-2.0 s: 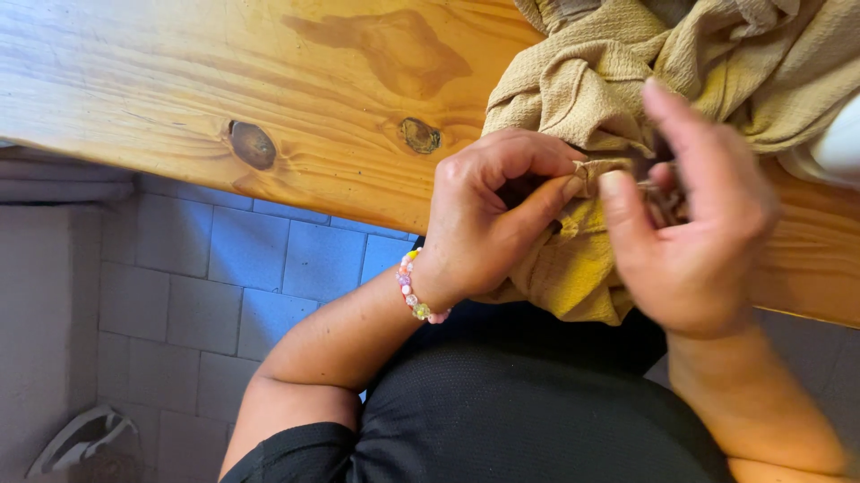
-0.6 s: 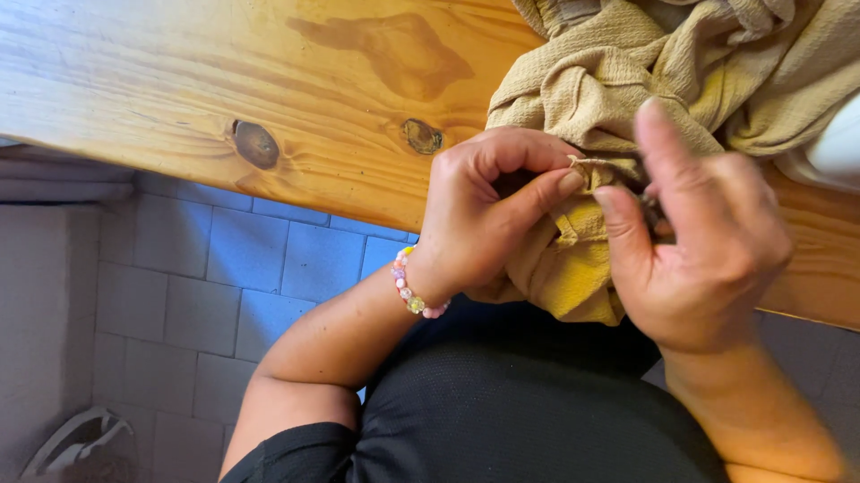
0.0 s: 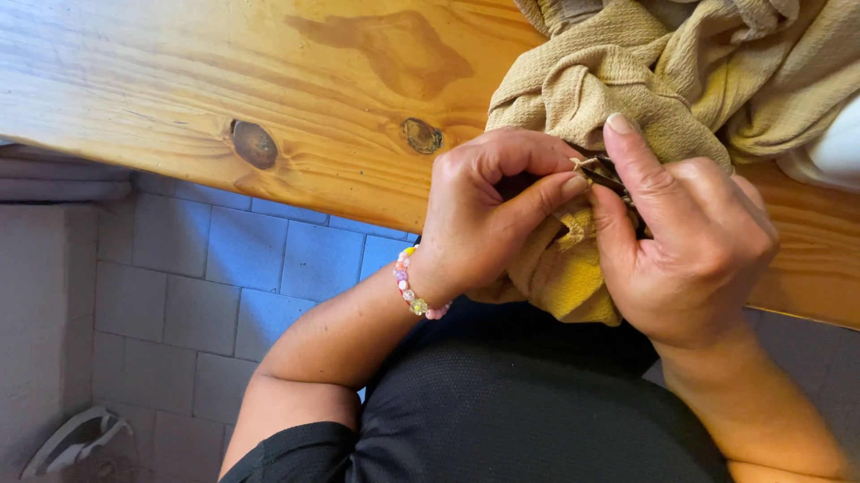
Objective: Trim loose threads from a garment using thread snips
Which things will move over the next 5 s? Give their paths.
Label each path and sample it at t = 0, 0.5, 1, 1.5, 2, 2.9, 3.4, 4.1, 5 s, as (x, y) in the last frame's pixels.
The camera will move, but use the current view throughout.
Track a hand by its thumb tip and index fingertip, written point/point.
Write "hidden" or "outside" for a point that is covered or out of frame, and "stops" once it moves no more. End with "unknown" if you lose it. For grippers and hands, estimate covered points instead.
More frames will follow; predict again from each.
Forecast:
tan textured garment: (634, 97) (626, 88) (634, 96) (639, 95) (649, 87) (646, 86) (644, 91) (640, 93) (646, 98)
black thread snips: (621, 196) (633, 190) (660, 190) (664, 189) (657, 177) (645, 191) (624, 195) (621, 195) (666, 203)
left hand: (582, 180)/(575, 176) (588, 186)/(581, 186) (586, 188)/(580, 182) (583, 180)/(592, 179) (592, 198)/(576, 201) (579, 189)/(581, 180) (578, 188)/(576, 187) (581, 191)/(577, 190) (584, 199)/(580, 199)
right hand: (596, 176)/(619, 121) (607, 177)/(644, 111) (608, 165)/(609, 173) (613, 162)/(619, 176) (604, 155)/(620, 180) (608, 186)/(646, 118) (592, 179)/(620, 125) (593, 175)/(617, 129) (603, 179)/(613, 186)

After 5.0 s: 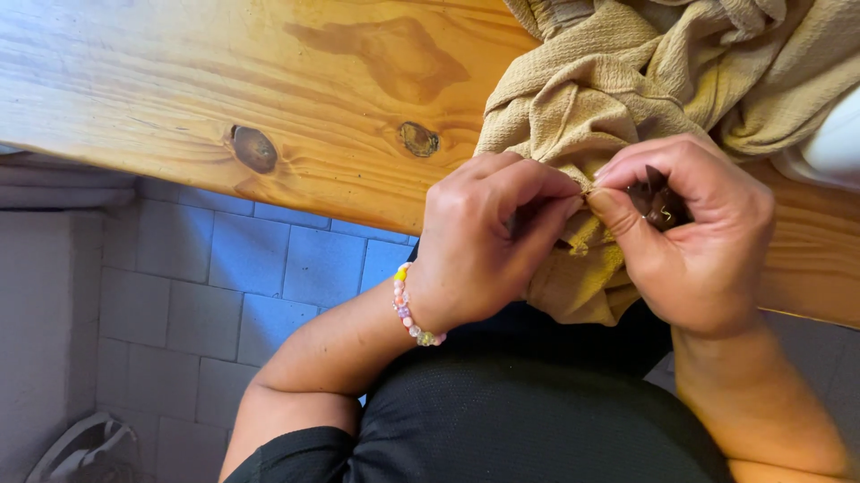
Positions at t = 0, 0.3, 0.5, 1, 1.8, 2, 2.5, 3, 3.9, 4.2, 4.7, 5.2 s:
black thread snips: (657, 203) (660, 196) (664, 191) (655, 197) (613, 192) stops
left hand: (576, 199)/(572, 200) (581, 198)/(584, 186) (583, 196)/(583, 201) (572, 181)/(572, 184) (569, 184)/(566, 186) (570, 184)/(569, 186) (572, 181)/(570, 183) stops
right hand: (594, 179)/(605, 186) (601, 175)/(611, 187) (604, 175)/(612, 184) (615, 191)/(659, 116) (585, 176)/(608, 134) (585, 176)/(606, 135) (584, 175)/(615, 129) (583, 175)/(610, 134) (585, 176)/(612, 137) (587, 172)/(609, 138) (588, 172)/(609, 141) (588, 170)/(608, 146)

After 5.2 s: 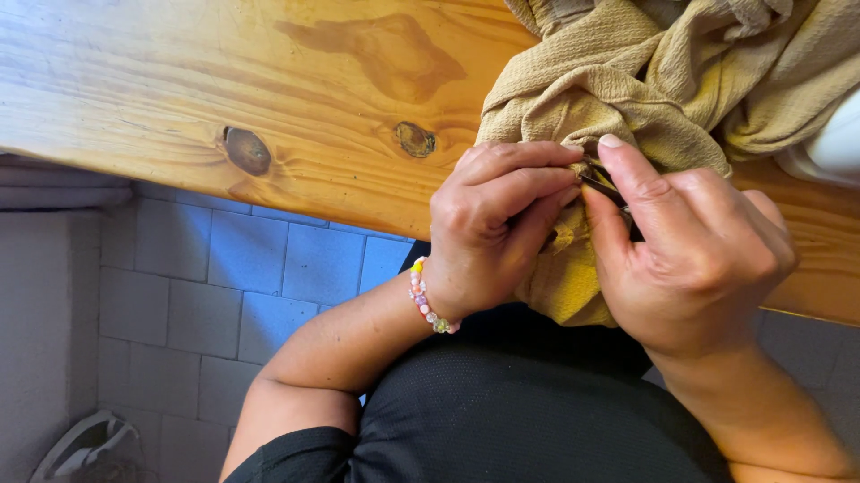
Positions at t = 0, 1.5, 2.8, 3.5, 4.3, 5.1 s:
black thread snips: (614, 195) (659, 195) (632, 201) (622, 195) (658, 196) (661, 196)
left hand: (569, 189)/(577, 186) (586, 186)/(578, 183) (585, 182)/(578, 183) (584, 187)/(579, 185) (586, 188)/(584, 185) (600, 198)/(577, 185)
right hand: (589, 170)/(609, 146) (602, 167)/(604, 171) (592, 189)/(637, 124) (595, 176)/(625, 126) (605, 176)/(620, 119) (605, 175)/(613, 185)

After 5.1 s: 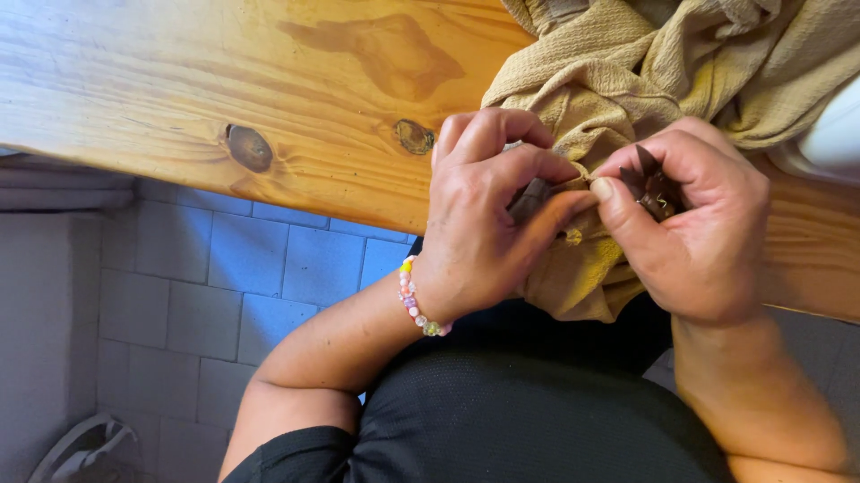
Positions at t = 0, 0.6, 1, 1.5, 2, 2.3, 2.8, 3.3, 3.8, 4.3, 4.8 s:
black thread snips: (653, 190) (649, 206) (617, 189) (617, 189) (640, 173) (647, 191) (668, 191) (681, 185) (668, 195) (689, 189) (677, 201)
left hand: (593, 192)/(571, 179) (582, 177)/(577, 175) (580, 179)/(575, 176) (585, 183)/(578, 183) (585, 181)/(579, 185) (582, 180)/(578, 181) (575, 184)/(587, 176) (601, 198)/(563, 148) (627, 231)/(596, 97) (600, 188)/(558, 197) (597, 189)/(568, 191)
right hand: (599, 170)/(606, 180) (598, 192)/(663, 106) (593, 179)/(630, 116) (595, 178)/(629, 117) (615, 175)/(628, 114) (593, 179)/(598, 147) (615, 162)/(613, 165) (621, 168)/(618, 171) (599, 188)/(622, 156) (612, 171)/(649, 143) (604, 185)/(618, 182)

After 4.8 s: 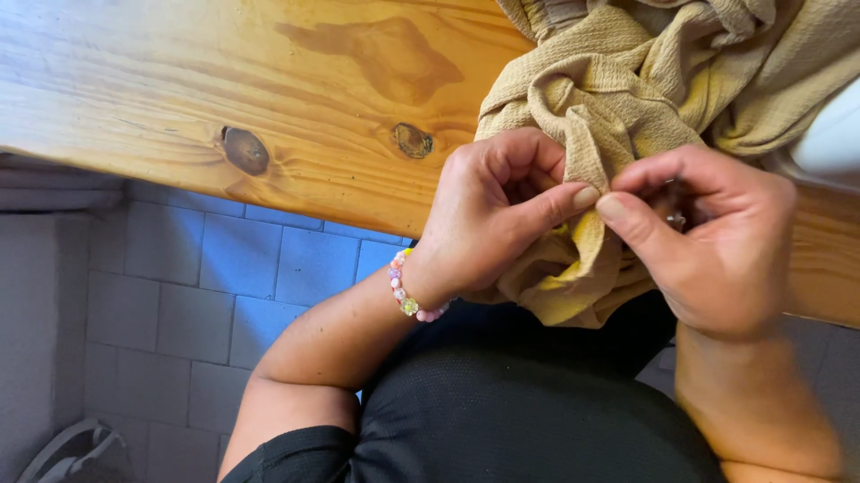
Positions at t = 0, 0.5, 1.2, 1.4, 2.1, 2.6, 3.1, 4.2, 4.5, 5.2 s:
tan textured garment: (634, 102) (633, 100) (650, 95) (658, 89) (657, 94) (659, 95) (664, 94) (652, 93) stops
black thread snips: (673, 207) (697, 178) (759, 190) (784, 210) (730, 234) (600, 288) (714, 217) (689, 202) (689, 191) (674, 259)
left hand: (596, 195)/(567, 197) (592, 191)/(562, 198) (610, 193)/(561, 143) (628, 194)/(655, 164) (614, 154)/(599, 151) (497, 188)/(593, 112) (600, 168)/(574, 173) (579, 167)/(575, 195) (597, 197)/(569, 202) (612, 168)/(548, 204)
right hand: (602, 191)/(616, 188) (636, 186)/(635, 184) (694, 188)/(688, 182) (694, 193)/(699, 195) (647, 212)/(677, 191) (577, 262)/(548, 241) (640, 209)/(653, 169) (617, 218)/(623, 192) (637, 190)/(632, 195) (626, 187)/(638, 191)

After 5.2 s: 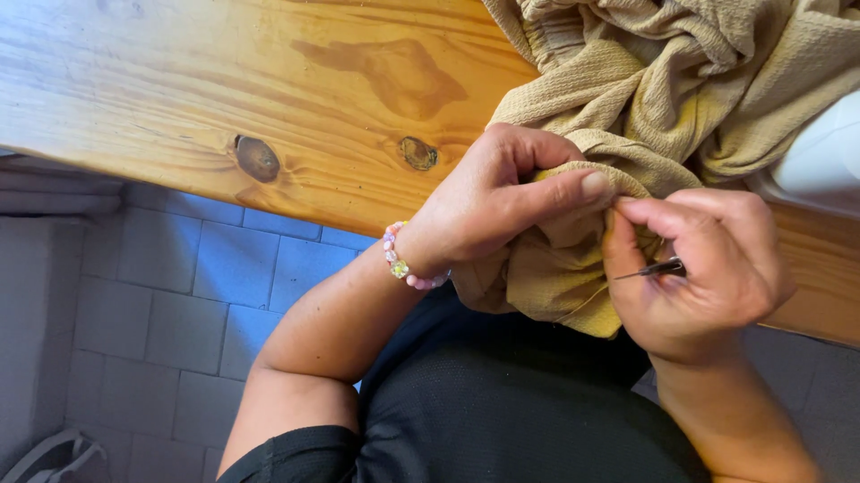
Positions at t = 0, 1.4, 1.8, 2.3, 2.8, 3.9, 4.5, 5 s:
tan textured garment: (645, 115) (641, 112) (644, 110) (638, 116) (637, 114) (636, 111) (641, 109) (658, 104)
black thread snips: (665, 268) (684, 233) (708, 209) (703, 183) (718, 197) (695, 202) (695, 193) (743, 198)
left hand: (609, 180)/(548, 213) (593, 162)/(550, 197) (588, 155)/(597, 129) (570, 241)/(577, 220) (589, 262)/(599, 244) (550, 225)/(578, 208) (562, 168)/(573, 177) (564, 172)/(576, 156)
right hand: (620, 200)/(631, 204) (620, 199)/(626, 154) (647, 193)/(637, 186) (648, 176)/(641, 174) (641, 192)/(650, 180) (624, 199)/(615, 165) (637, 208)/(630, 189) (677, 219)/(663, 187)

